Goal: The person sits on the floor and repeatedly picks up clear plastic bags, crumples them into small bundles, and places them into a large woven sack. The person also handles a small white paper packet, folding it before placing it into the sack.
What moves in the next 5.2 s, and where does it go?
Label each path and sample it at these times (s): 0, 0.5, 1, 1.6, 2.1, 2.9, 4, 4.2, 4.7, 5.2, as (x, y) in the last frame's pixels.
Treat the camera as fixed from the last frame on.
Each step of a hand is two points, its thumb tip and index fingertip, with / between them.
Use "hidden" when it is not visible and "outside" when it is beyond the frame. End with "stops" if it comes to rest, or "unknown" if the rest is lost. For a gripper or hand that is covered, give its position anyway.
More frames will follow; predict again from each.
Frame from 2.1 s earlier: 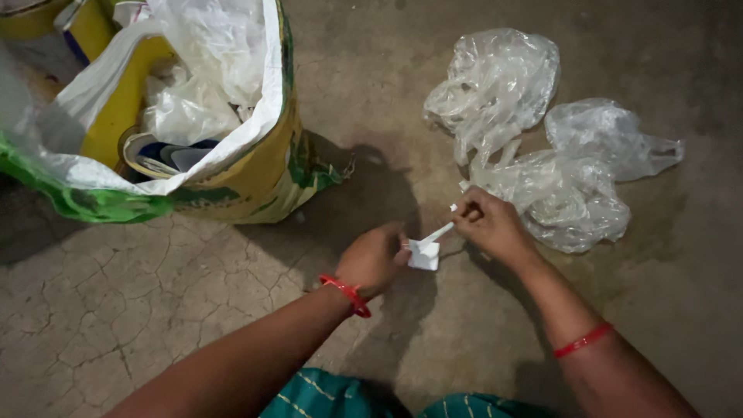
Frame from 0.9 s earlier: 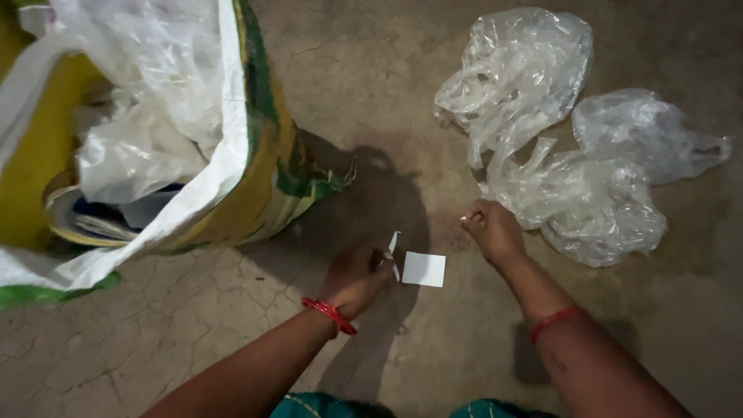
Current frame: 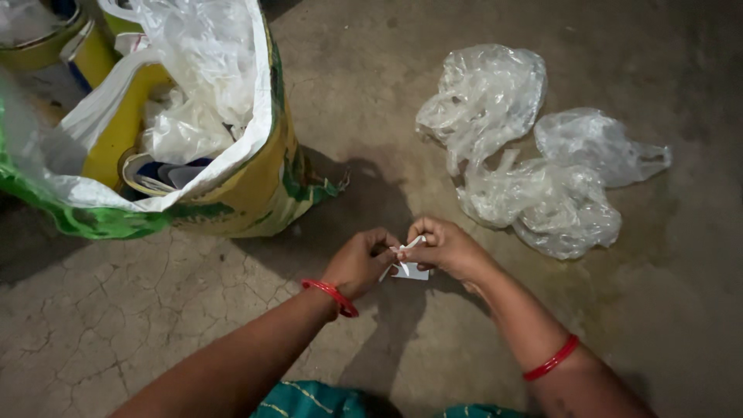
small white paper square: (412, 272) (412, 272) (415, 263) (412, 278) (383, 262) (391, 242) (395, 242) (394, 244) (377, 239) (387, 248)
thin white paper strips: (401, 252) (404, 255) (390, 255) (393, 261) (388, 230) (400, 217) (405, 235) (401, 236) hidden hidden
left hand: (398, 253)/(399, 255) (400, 255)/(398, 255) (385, 255)/(381, 256) (387, 261)/(385, 264) (377, 235)/(375, 234) (388, 224)/(375, 201) (389, 232)/(383, 226) (383, 235)/(380, 227) (375, 228)/(369, 225) (379, 225)/(377, 243)
right hand: (404, 253)/(410, 245) (409, 264)/(411, 254) (426, 264)/(436, 240) (422, 273)/(428, 267) (393, 252)/(386, 235) (399, 234)/(399, 212) (408, 228)/(400, 227) (404, 228)/(395, 227) (394, 233)/(383, 217) (397, 233)/(393, 225)

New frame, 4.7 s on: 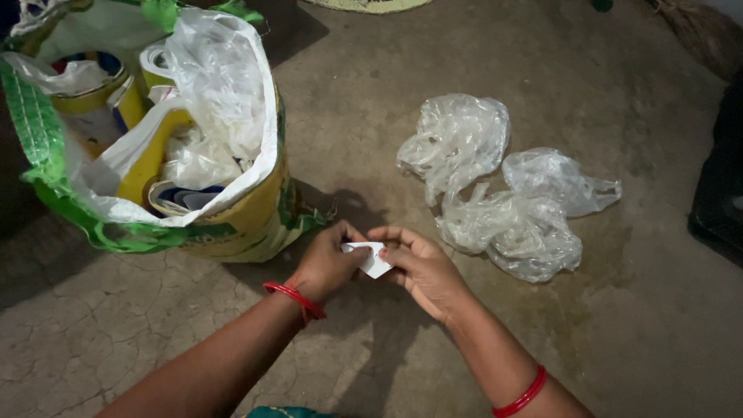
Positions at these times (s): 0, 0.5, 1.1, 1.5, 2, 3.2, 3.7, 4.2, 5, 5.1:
small white paper square: (371, 259) (380, 266) (374, 261) (370, 257) (369, 270) (222, 139) (207, 169) hidden hidden hidden
left hand: (369, 250)/(363, 248) (373, 247)/(370, 264) (377, 254)/(368, 257) (374, 255)/(361, 256) (369, 252)/(368, 270) (215, 201)/(167, 190) (222, 212)/(196, 192) (220, 214)/(195, 192) (214, 213)/(193, 171) (217, 212)/(193, 172)
right hand: (386, 253)/(377, 239) (388, 254)/(385, 246) (389, 255)/(383, 248) (386, 251)/(375, 240) (382, 262)/(375, 255) (253, 136)/(238, 119) (206, 171)/(202, 153) (211, 184)/(211, 174) (204, 166)/(208, 165) (200, 165)/(204, 161)

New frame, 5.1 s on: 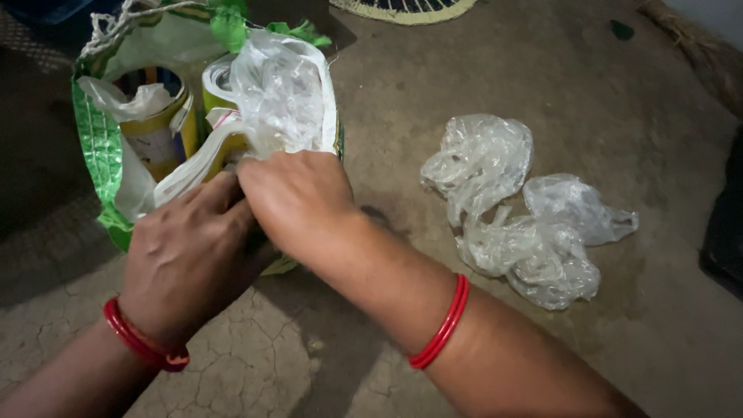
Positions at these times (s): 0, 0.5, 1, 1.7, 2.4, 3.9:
left hand: (276, 241)/(257, 201) (279, 237)/(252, 198) (276, 240)/(247, 217) (281, 242)/(250, 207) (414, 312)/(433, 275) (405, 303)/(399, 286)
right hand: (258, 190)/(261, 186) (269, 204)/(261, 183) (275, 236)/(282, 200) (316, 241)/(315, 186) (430, 263)/(437, 234) (470, 287)/(473, 267)

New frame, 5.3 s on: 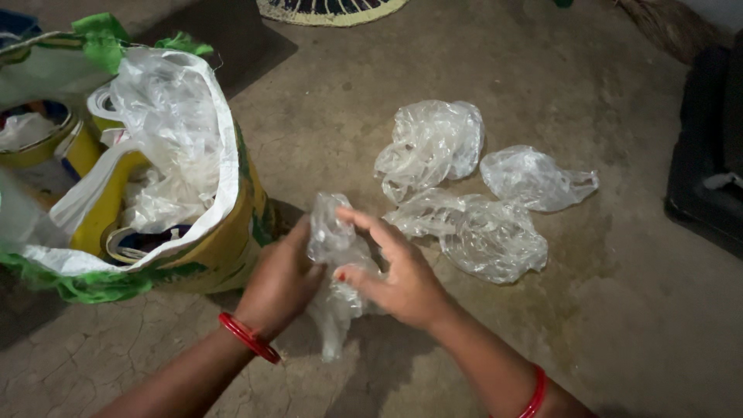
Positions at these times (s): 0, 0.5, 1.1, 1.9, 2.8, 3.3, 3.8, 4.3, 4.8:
clear plastic bag: (338, 267) (331, 265) (365, 293) (321, 238) (355, 302) (327, 258) (347, 297) (326, 253) (344, 292)
left hand: (325, 268)/(321, 215) (326, 262)/(310, 218) (401, 344)/(366, 217) (322, 267)/(328, 245) (343, 312)/(345, 270) (344, 280)/(333, 289) (345, 313)/(328, 274) (330, 268)/(324, 256) (345, 309)/(338, 284)
right hand: (337, 274)/(339, 214) (350, 297)/(333, 249) (364, 271)/(346, 246) (344, 289)/(319, 225) (356, 308)/(344, 257) (359, 275)/(322, 233) (369, 301)/(333, 243) (350, 282)/(327, 229) (342, 306)/(348, 274)

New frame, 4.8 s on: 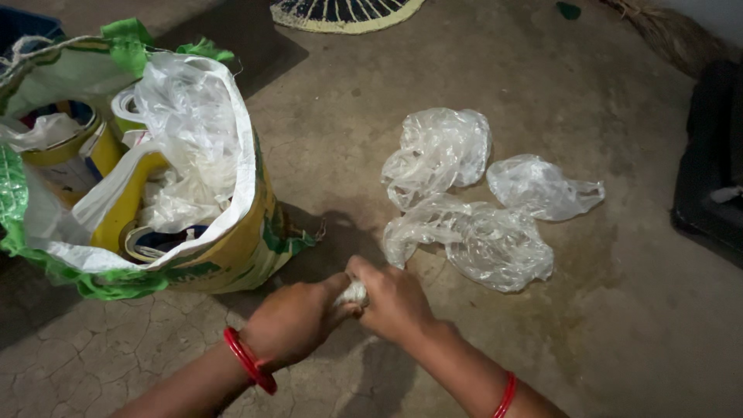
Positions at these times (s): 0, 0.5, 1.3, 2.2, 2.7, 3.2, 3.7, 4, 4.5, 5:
clear plastic bag: (353, 294) (350, 294) (346, 293) (345, 287) (336, 263) (327, 236) (111, 140) (110, 140) (64, 112) (69, 149)
left hand: (353, 311)/(345, 286) (341, 319)/(357, 278) (348, 310)/(333, 286) (347, 301)/(346, 319) (328, 316)/(327, 297) (265, 269)/(289, 223) (111, 154)/(35, 103) (88, 163)/(54, 134) (70, 179)/(73, 132) (86, 217)/(83, 218)
right hand: (348, 308)/(355, 276) (354, 307)/(358, 301) (358, 296)/(347, 268) (340, 284)/(325, 253) (350, 309)/(335, 306) (332, 282)/(330, 207) (244, 239)/(214, 169) (189, 201)/(140, 155) (136, 213)/(113, 159) (133, 217)/(115, 170)

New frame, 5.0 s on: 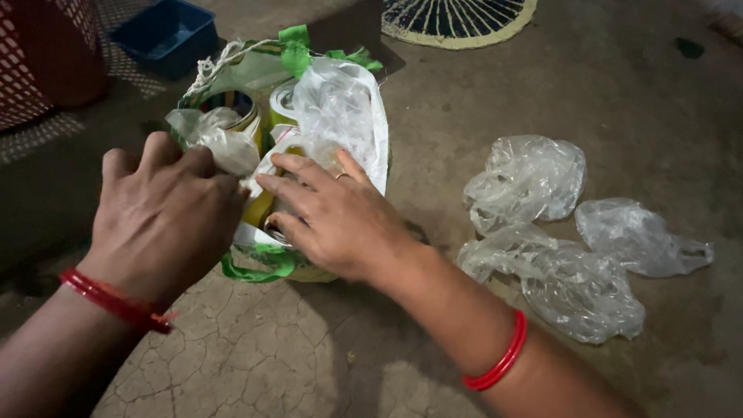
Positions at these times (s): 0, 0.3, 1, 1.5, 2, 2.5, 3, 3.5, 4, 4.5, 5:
clear plastic bag: (230, 149) (231, 148) (235, 128) (237, 126) (237, 129) (223, 123) hidden hidden hidden hidden hidden
left hand: (233, 210)/(226, 209) (252, 196)/(232, 186) (257, 181)/(254, 152) (270, 178)/(256, 152) (300, 202)/(261, 148) (301, 201)/(278, 149) (332, 182)/(333, 114) (328, 184)/(330, 117) (330, 186)/(326, 117) (330, 191)/(325, 118) (355, 215)/(328, 112)
right hand: (274, 218)/(263, 172) (280, 213)/(264, 173) (289, 227)/(280, 189) (308, 266)/(303, 230) (322, 270)/(304, 229) (322, 276)/(303, 229) (327, 276)/(314, 237) (327, 281)/(314, 242) (322, 287)/(316, 249) (320, 288)/(311, 244) (356, 257)/(352, 240)

